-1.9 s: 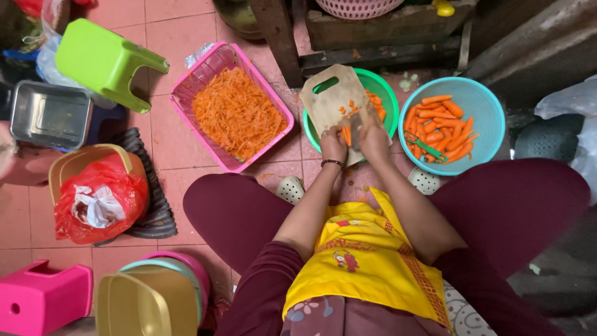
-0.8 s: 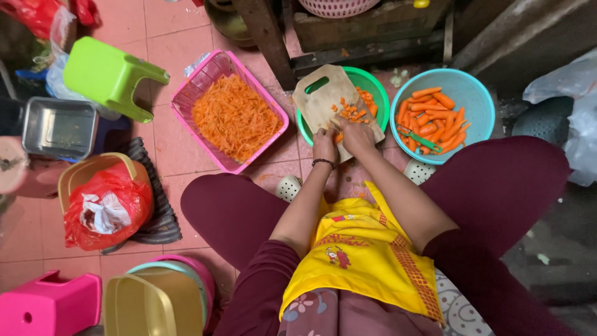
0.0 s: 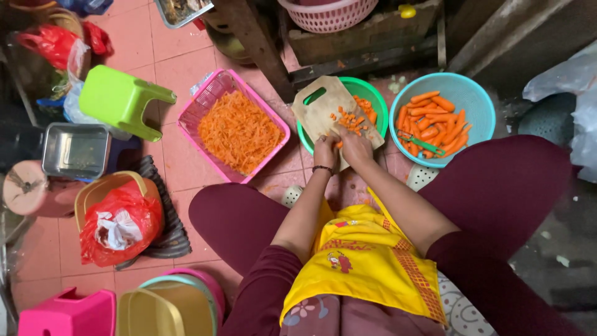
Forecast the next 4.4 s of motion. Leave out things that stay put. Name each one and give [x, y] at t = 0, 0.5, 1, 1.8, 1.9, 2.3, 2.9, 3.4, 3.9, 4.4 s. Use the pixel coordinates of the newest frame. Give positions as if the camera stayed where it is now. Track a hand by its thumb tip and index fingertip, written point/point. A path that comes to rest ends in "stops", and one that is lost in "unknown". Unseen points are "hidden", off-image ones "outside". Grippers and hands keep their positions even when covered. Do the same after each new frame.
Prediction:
crinkle cutter with wooden handle: [341, 131] [343, 128] [342, 129] [340, 138] [336, 136] [355, 114] [343, 104] [386, 84] [418, 83] [344, 130]
left hand: [339, 146]/[338, 142] [338, 147]/[337, 143] [339, 147]/[337, 144] [332, 154]/[319, 146] [330, 152]/[311, 142] [322, 160]/[313, 158] [319, 162]/[312, 158] [325, 139]/[324, 134] [379, 115]/[378, 111] [329, 148]/[331, 140]
right hand: [349, 142]/[342, 135] [346, 138]/[346, 128] [344, 140]/[344, 137] [339, 144]/[338, 140] [340, 148]/[338, 139] [361, 116]/[363, 110] [348, 105]/[350, 99] [387, 86]/[395, 80] [419, 86]/[425, 84] [349, 133]/[352, 136]

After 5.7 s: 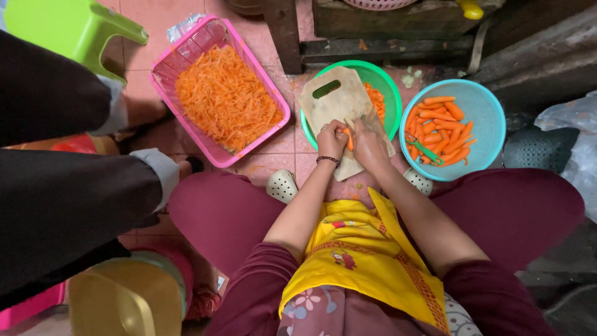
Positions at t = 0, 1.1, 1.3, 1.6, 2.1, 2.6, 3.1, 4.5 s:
right hand: [357, 138]/[355, 130] [355, 138]/[359, 135] [353, 139]/[357, 132] [356, 138]/[359, 134] [354, 138]/[358, 131] [370, 131]/[377, 114] [365, 136]/[368, 129] [361, 138]/[361, 126]

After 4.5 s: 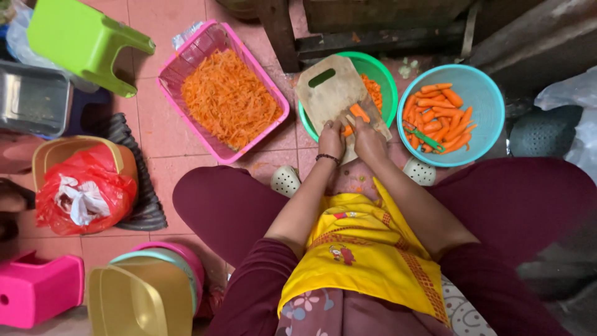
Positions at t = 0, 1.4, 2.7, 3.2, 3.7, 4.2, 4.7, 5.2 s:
crinkle cutter with wooden handle: [355, 121] [383, 114] [355, 117] [350, 120] [350, 120] [347, 124] [369, 118] [358, 119]
short carrot piece: [347, 131] [367, 122] [346, 137] [345, 137] [343, 137] [343, 137] [352, 135] [348, 133]
left hand: [343, 135]/[342, 131] [362, 119]/[369, 113] [343, 135]/[338, 126] [344, 135]/[338, 130] [338, 135]/[336, 129] [335, 134]/[335, 129] [346, 136]/[356, 121] [346, 139]/[341, 129]
right hand: [360, 134]/[359, 123] [389, 117]/[395, 111] [356, 131]/[360, 128] [354, 132]/[350, 125] [352, 136]/[354, 132] [350, 139]/[351, 133] [373, 123]/[379, 116] [365, 133]/[368, 128]

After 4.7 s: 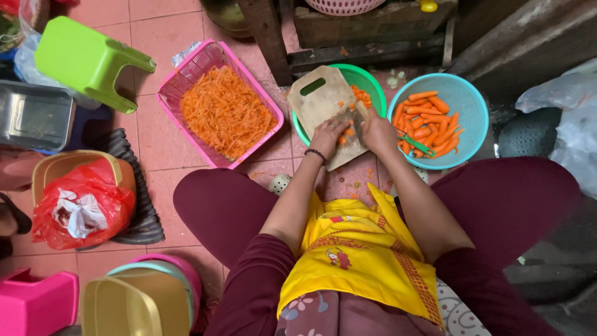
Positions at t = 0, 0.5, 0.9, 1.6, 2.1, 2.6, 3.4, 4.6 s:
crinkle cutter with wooden handle: [360, 119] [349, 121] [345, 121] [343, 119] [342, 118] [343, 120] [341, 123] [357, 99]
left hand: [338, 138]/[348, 124] [338, 142]/[333, 131] [336, 139]/[333, 137] [337, 137]/[333, 137] [337, 137]/[334, 136] [337, 138]/[336, 137] [334, 139]/[332, 137] [322, 149]/[316, 152]
right hand: [364, 124]/[370, 118] [357, 134]/[360, 129] [353, 134]/[356, 129] [350, 133]/[350, 128] [349, 134]/[351, 129] [349, 131]/[350, 127] [344, 139]/[344, 133] [363, 107]/[365, 99]

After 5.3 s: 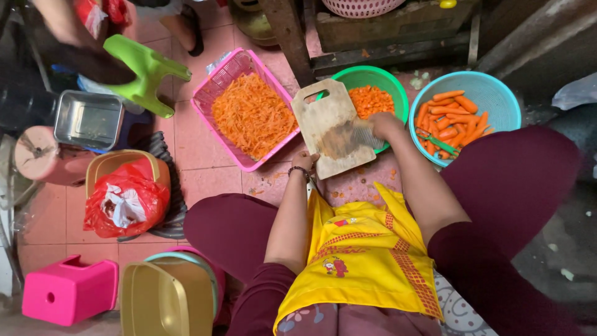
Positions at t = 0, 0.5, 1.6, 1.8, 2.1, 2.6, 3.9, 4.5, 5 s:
crinkle cutter with wooden handle: [366, 133] [391, 85] [409, 81] [437, 91] [508, 74] [584, 79] [349, 111] [344, 119] [360, 114]
thick whole carrot: hidden hidden hidden hidden hidden hidden [343, 128] [344, 135] [334, 142]
left hand: [318, 154]/[314, 157] [309, 147]/[305, 150] [323, 142]/[314, 141] [323, 143]/[314, 144] [348, 128]/[338, 110] [442, 136]/[452, 122] [348, 129]/[342, 121] [345, 139]/[345, 130] [295, 148]/[295, 148]
right hand: [374, 130]/[368, 123] [394, 88]/[397, 87] [416, 88]/[422, 82] [445, 97]/[451, 90] [514, 86]/[532, 82] [582, 94]/outside [365, 118]/[366, 105] [361, 136]/[357, 115] [369, 126]/[372, 118]

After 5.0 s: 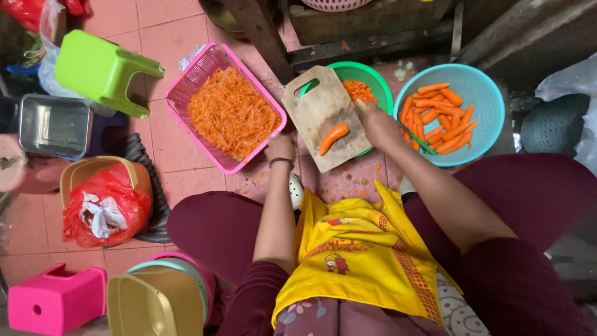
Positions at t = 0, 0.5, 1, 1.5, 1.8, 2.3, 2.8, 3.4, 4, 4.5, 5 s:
crinkle cutter with wooden handle: [359, 108] [358, 135] [342, 113] [336, 121] [336, 118] [334, 120] [338, 122] [339, 118] [333, 125] stops
left hand: [293, 143]/[292, 143] [336, 134]/[339, 114] [336, 142]/[326, 130] [338, 139]/[331, 126] [335, 141]/[325, 127] [330, 135]/[320, 137] [339, 138]/[329, 138] [336, 140]/[330, 137] [336, 141]/[331, 139] [310, 151]/[300, 145] [325, 150]/[324, 136]
right hand: [368, 120]/[371, 112] [362, 148]/[366, 143] [353, 124]/[351, 110] [344, 138]/[340, 123] [345, 131]/[344, 113] [346, 135]/[346, 128] [348, 141]/[346, 134] [347, 135]/[346, 125] [347, 144]/[337, 126] [347, 138]/[342, 115] [348, 140]/[339, 117]

